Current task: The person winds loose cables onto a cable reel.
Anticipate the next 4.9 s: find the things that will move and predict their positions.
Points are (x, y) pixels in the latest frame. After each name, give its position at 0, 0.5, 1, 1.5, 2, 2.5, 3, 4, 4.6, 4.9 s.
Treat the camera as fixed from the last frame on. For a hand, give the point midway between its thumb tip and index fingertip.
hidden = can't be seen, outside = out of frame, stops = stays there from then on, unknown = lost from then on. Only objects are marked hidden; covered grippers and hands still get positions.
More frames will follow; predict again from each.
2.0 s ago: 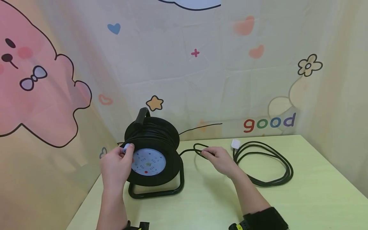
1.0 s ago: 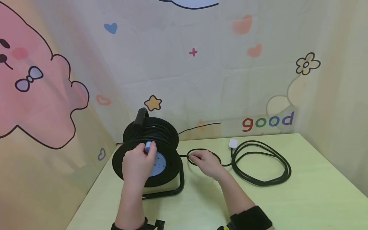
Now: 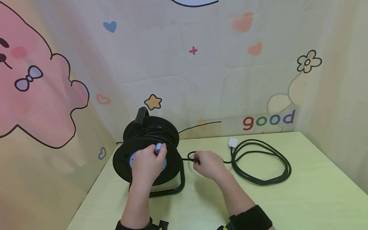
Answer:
black cable with white plug: (250, 160) (251, 160) (251, 159) (252, 160) (256, 162) (257, 161) (258, 160) (257, 163) (255, 162) (255, 161)
left hand: (164, 150) (161, 150) (160, 150) (161, 151) (164, 151) (166, 152) (166, 152) (176, 159) (178, 168) (178, 171)
right hand: (197, 160) (208, 153) (220, 146) (232, 143) (249, 145) (255, 142) (255, 141) (241, 144) (229, 147) (223, 149)

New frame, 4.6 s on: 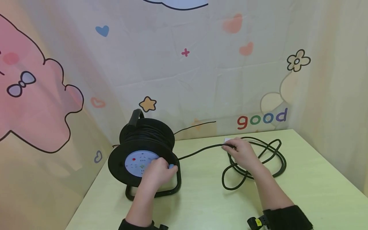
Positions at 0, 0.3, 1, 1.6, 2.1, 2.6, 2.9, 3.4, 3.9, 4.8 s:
black cable with white plug: (248, 160) (248, 159) (245, 161) (242, 162) (240, 162) (240, 163) (241, 163) (243, 161) (246, 161) (246, 159)
left hand: (173, 168) (174, 172) (168, 179) (159, 185) (151, 184) stops
right hand: (223, 146) (217, 148) (204, 151) (194, 153) (189, 155) (193, 154) (202, 154) (213, 154) (224, 151) (241, 152)

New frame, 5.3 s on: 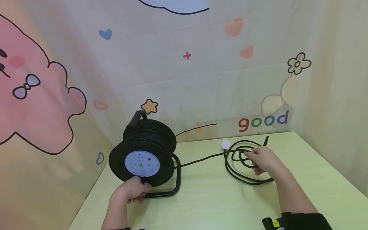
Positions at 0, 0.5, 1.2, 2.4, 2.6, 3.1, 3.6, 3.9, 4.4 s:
left hand: (152, 186) (152, 186) (152, 186) (150, 186) (149, 186) (148, 186) (140, 185) (136, 183) (130, 178)

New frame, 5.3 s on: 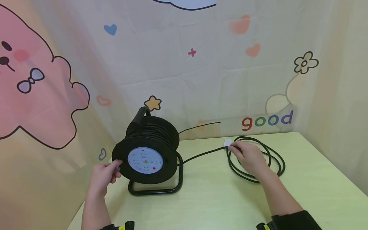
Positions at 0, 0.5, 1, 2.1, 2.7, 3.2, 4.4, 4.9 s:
left hand: (128, 163) (129, 154) (131, 147) (148, 143) (159, 148) stops
right hand: (229, 147) (220, 149) (210, 151) (193, 153) (188, 156) (200, 159) (247, 151) (247, 149)

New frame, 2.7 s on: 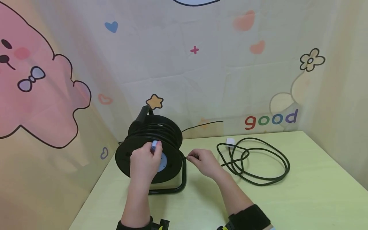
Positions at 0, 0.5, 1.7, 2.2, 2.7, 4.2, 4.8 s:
left hand: (161, 148) (162, 149) (164, 149) (164, 149) (164, 150) (179, 166) (177, 171)
right hand: (190, 156) (202, 158) (250, 151) (251, 149) (249, 149) (219, 154) (207, 155)

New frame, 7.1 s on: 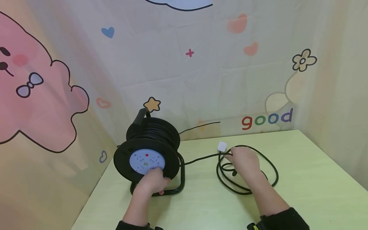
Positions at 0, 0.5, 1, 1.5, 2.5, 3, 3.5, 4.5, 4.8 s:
left hand: (171, 175) (171, 175) (171, 176) (171, 175) (170, 176) (168, 180) (163, 184) (146, 184) (138, 181)
right hand: (229, 156) (231, 151) (237, 146) (242, 141) (247, 143) (243, 142) (237, 144) (219, 146) (211, 148)

